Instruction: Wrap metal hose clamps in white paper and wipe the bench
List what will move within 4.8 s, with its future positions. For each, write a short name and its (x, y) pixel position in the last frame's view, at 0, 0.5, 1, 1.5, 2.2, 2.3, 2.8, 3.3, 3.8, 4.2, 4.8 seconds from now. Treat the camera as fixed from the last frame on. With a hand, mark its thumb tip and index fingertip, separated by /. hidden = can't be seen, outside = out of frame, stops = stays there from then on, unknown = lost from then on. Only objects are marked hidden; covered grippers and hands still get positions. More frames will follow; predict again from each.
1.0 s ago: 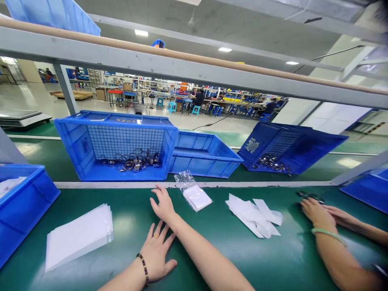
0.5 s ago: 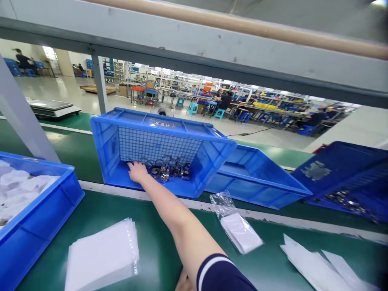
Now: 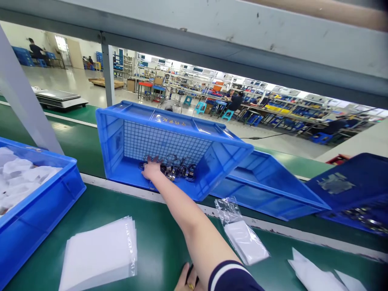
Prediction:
bunch of metal hose clamps: (156, 171) (172, 199) (185, 224) stops
left hand: outside/(220, 287) outside/(212, 289) outside/(215, 289) outside/(210, 286) outside/(215, 290) outside/(213, 289) outside outside outside stops
right hand: (141, 172)/(144, 165) (166, 203)/(165, 192) (159, 178)/(158, 171) (149, 169)/(153, 164) (162, 173)/(156, 170) (157, 170)/(152, 166) (155, 179)/(150, 175) (160, 174)/(154, 170) (164, 185)/(160, 184) (161, 189)/(160, 189) (160, 190)/(160, 190)

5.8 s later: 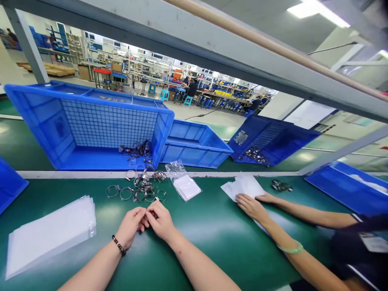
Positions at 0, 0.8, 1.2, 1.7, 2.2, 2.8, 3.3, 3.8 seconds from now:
left hand: (148, 208)/(148, 216) (149, 209)/(146, 217) (150, 211)/(147, 218) (150, 211)/(147, 218) (151, 210)/(148, 217) (151, 209)/(148, 214) (155, 221)/(157, 207) (165, 246)/(182, 236)
right hand: (148, 212)/(147, 216) (149, 213)/(148, 215) (148, 216)/(149, 215) (147, 216)/(149, 214) (148, 215)/(149, 212) (149, 211)/(147, 210) (149, 206)/(150, 206) (147, 205)/(147, 205)

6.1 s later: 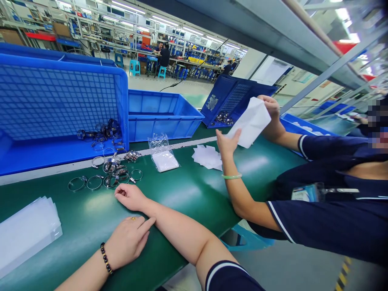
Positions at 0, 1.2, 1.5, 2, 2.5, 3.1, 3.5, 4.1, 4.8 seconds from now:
left hand: (145, 231)/(156, 220) (145, 229)/(156, 215) (144, 230)/(156, 216) (144, 233)/(160, 222) (143, 228)/(155, 213) (125, 202)/(127, 207) (116, 197)/(119, 198) (119, 198)/(117, 201) (116, 196)/(115, 210)
right hand: (116, 197)/(115, 197) (117, 197)/(116, 198) (116, 197)/(115, 198) (116, 197)/(115, 198) (117, 197)/(115, 198) (121, 191)/(120, 191) (118, 198)/(118, 198) (118, 199)/(117, 197) (117, 201)/(119, 201)

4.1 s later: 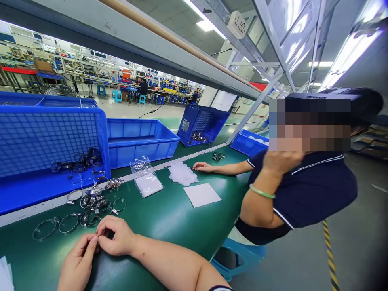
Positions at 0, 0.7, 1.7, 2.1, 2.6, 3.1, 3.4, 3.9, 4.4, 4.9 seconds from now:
metal hose clamp: hidden hidden hidden hidden hidden hidden (105, 224) (96, 243) (84, 265) (81, 272)
metal hose clamp: hidden hidden hidden hidden hidden hidden (108, 224) (98, 242) (90, 264) (104, 238)
left hand: (100, 238)/(98, 242) (96, 237)/(96, 256) outside unknown
right hand: (99, 241)/(99, 238) (98, 242)/(100, 243) (97, 247)/(102, 251) (95, 251)/(100, 256) (96, 258)/(100, 260) (108, 233)/(108, 217) (105, 235)/(108, 232) (99, 254)/(98, 258) (102, 259)/(98, 263) (106, 252)/(103, 258)

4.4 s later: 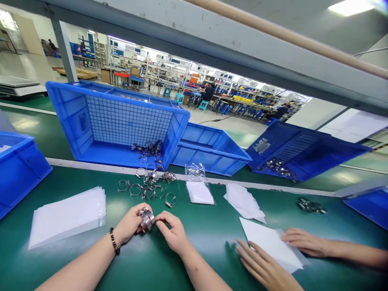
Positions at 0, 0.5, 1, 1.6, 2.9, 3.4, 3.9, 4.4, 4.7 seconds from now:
metal hose clamp: (145, 218) (142, 221) (147, 211) (153, 210) (157, 207) (155, 213) (156, 207) (150, 205) (148, 205)
metal hose clamp: (149, 220) (161, 208) (156, 213) (156, 212) (161, 209) (158, 214) (158, 208) (152, 208) (151, 208)
left hand: (146, 221)/(151, 215) (152, 210)/(151, 206) (152, 213)/(152, 207) (157, 221)/(154, 200) (151, 215)/(150, 197) (148, 210)/(151, 205) (149, 204)/(148, 199) (153, 209)/(152, 192) (152, 211)/(151, 195)
right hand: (158, 222)/(154, 224) (162, 219)/(159, 222) (156, 226)/(151, 226) (156, 220)/(156, 221) (161, 218)/(158, 220) (159, 221)/(156, 224) (159, 216)/(157, 217) (150, 218)/(149, 215) (149, 219)/(148, 216)

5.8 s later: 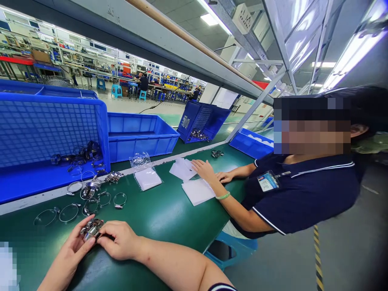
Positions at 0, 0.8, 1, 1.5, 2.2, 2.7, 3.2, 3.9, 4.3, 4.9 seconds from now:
left hand: (95, 236)/(93, 216) (87, 230)/(93, 218) (88, 231)/(94, 219) (86, 230)/(93, 222) (85, 230)/(92, 222) (85, 231)/(93, 220) (86, 230)/(93, 221) (85, 230)/(92, 220) (74, 230)/(80, 222) outside
right hand: (97, 242)/(97, 241) (96, 246)/(95, 245) (94, 249)/(94, 247) (93, 249)/(94, 247) (94, 251)/(93, 247) (94, 250)/(95, 247) (94, 252)/(94, 251) (94, 251)/(94, 250) (98, 242)/(96, 242) (102, 243)/(99, 249)

